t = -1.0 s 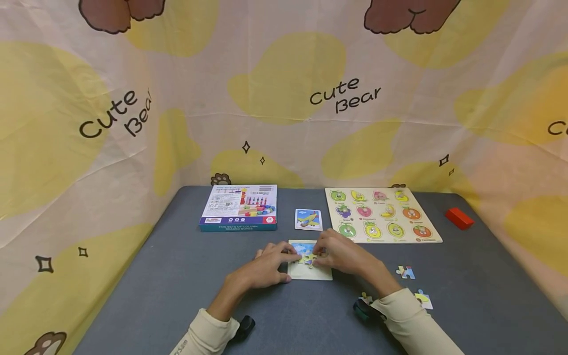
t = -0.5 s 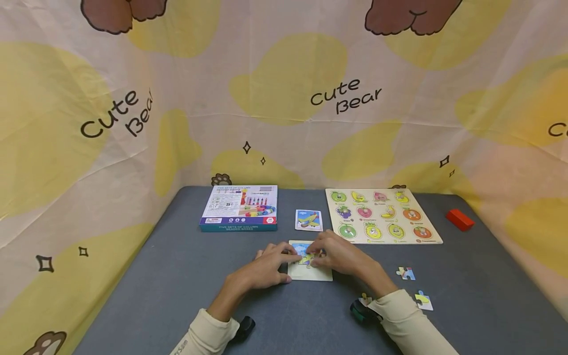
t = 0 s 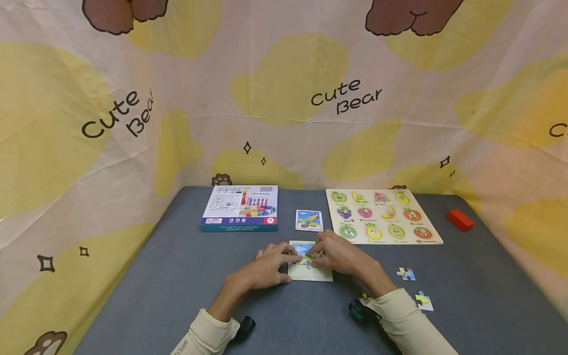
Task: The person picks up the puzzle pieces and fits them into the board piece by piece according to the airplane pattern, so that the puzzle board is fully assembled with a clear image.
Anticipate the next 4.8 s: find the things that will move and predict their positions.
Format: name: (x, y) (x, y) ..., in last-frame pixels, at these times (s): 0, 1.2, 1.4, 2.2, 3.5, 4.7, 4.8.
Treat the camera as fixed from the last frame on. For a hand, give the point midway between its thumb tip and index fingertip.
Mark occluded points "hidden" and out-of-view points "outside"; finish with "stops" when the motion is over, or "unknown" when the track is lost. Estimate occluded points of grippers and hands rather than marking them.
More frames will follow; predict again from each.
blue jigsaw piece with red patch: (406, 273) (406, 273) (406, 273) hidden (406, 274) (383, 267) (377, 266)
right hand: (306, 262) (308, 260) (312, 260) (355, 261) (406, 279) (382, 272) (377, 271)

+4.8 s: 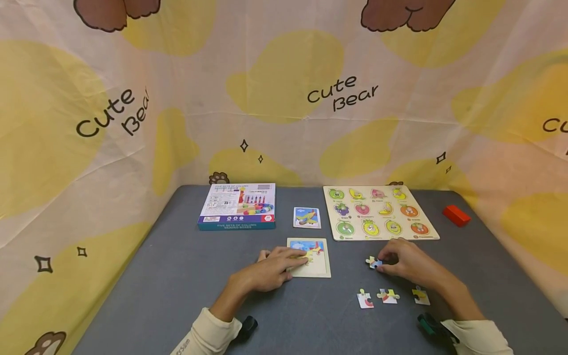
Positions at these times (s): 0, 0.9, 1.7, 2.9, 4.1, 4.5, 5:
blue jigsaw piece with red patch: (375, 262) (327, 256) (317, 254) stops
right hand: (374, 267) (329, 259) (317, 258) (313, 259) (318, 254) (318, 254) (334, 271)

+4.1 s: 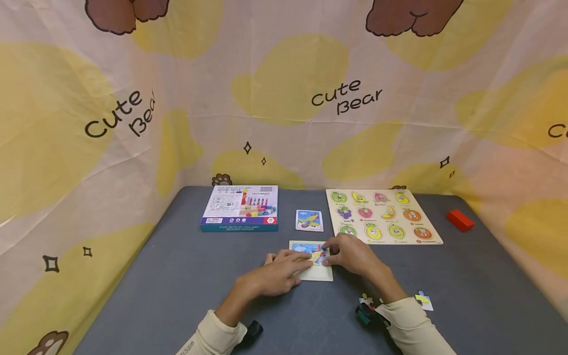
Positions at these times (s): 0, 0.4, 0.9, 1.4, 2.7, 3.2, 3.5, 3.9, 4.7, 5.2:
white corner jigsaw piece with red patch: (365, 300) (365, 300) (365, 300) (365, 300) (365, 301) (353, 289) (338, 279) (322, 271) (301, 268) (298, 269)
left hand: (305, 273) (310, 274) (311, 274) (310, 274) (303, 269) (294, 268) stops
right hand: (320, 257) (320, 257) (337, 275) (358, 299) (364, 306) (353, 294) (337, 283) (322, 275) (301, 270) (298, 270)

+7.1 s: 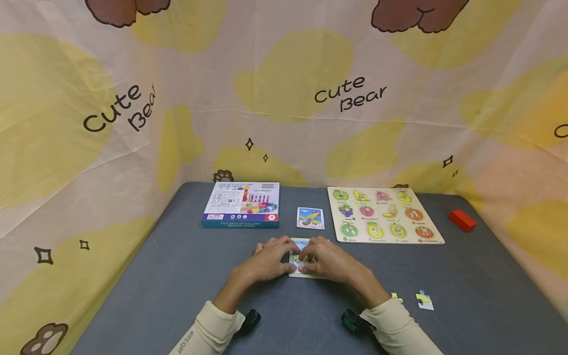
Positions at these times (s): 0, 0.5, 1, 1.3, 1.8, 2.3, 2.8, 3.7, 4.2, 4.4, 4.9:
red, yellow and white jigsaw piece: (396, 297) (396, 297) (396, 297) (396, 297) (396, 297) (396, 297) (392, 300) (388, 296) (372, 288) (362, 285) (340, 275)
right hand: (296, 267) (299, 267) (318, 269) (335, 274) (360, 283) (378, 295) (391, 305) (389, 302) (372, 293) (362, 290) (342, 280)

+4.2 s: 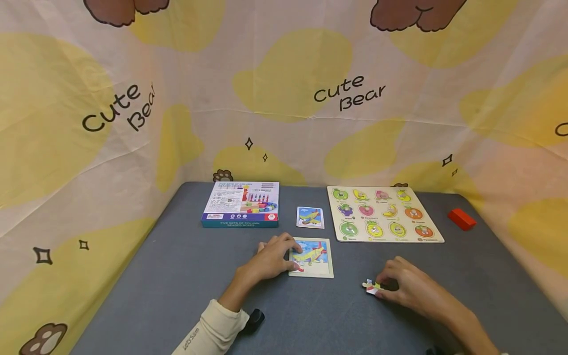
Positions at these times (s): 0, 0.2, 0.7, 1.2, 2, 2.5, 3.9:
red, yellow and white jigsaw piece: (372, 287) (362, 284) (340, 274) (321, 270) (309, 266) stops
right hand: (372, 292) (362, 289) (341, 279) (323, 273) (311, 269) (310, 270) (306, 269)

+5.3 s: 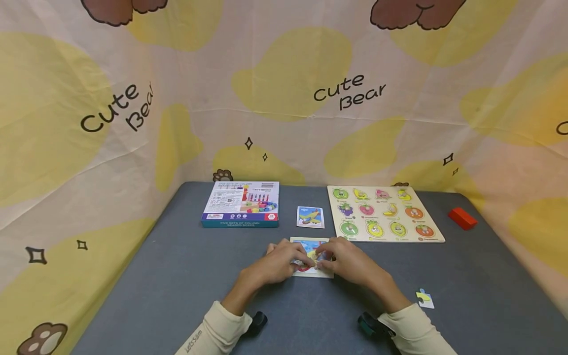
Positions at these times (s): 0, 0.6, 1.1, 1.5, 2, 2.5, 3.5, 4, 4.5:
yellow, blue and white corner jigsaw piece: (425, 299) (425, 299) (425, 299) (425, 299) (425, 299) (424, 297) (402, 286) (373, 275) (343, 265)
right hand: (315, 261) (348, 266) (382, 278) (404, 289) (419, 299) (427, 304) (402, 292) (371, 280) (343, 271)

